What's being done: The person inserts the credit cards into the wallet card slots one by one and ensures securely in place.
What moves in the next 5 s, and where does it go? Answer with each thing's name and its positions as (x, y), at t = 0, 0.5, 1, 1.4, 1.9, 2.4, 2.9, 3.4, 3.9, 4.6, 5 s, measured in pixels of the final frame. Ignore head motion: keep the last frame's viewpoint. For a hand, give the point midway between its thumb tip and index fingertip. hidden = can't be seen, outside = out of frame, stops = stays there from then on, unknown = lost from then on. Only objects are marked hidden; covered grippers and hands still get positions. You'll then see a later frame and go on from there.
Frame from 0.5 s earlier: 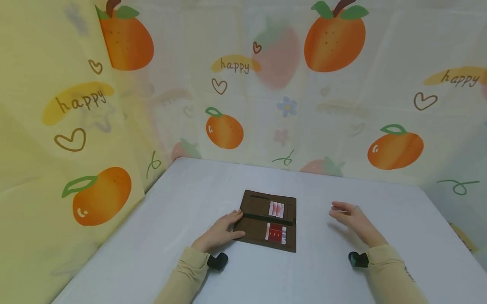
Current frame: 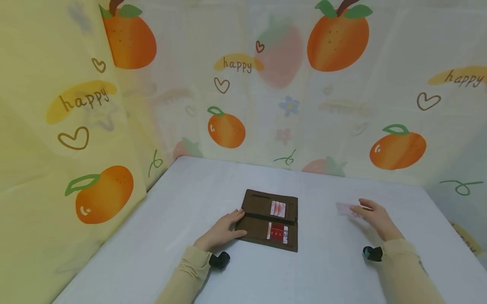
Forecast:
pale pink card: (348, 210) (350, 210) (349, 210) (349, 210) (347, 209) (323, 205) (303, 207) (300, 211) (297, 212) (292, 212) (291, 212)
right hand: (349, 203) (352, 208) (350, 210) (352, 211) (354, 207) (329, 201) (308, 204) (306, 208) (304, 208) (296, 211) (296, 218)

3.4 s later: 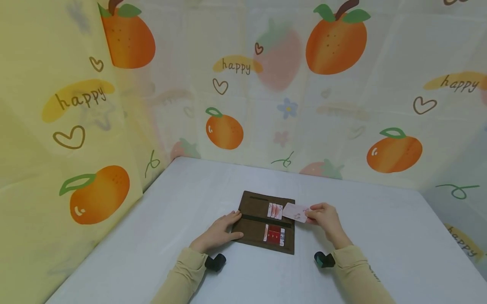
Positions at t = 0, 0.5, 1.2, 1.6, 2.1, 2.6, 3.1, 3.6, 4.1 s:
pale pink card: (297, 213) (294, 214) (289, 214) (288, 214) (287, 213) (287, 213) (286, 213) (284, 212) hidden
right hand: (303, 210) (301, 210) (293, 213) (293, 220) (289, 219) (286, 219) (284, 219) (281, 219) unknown

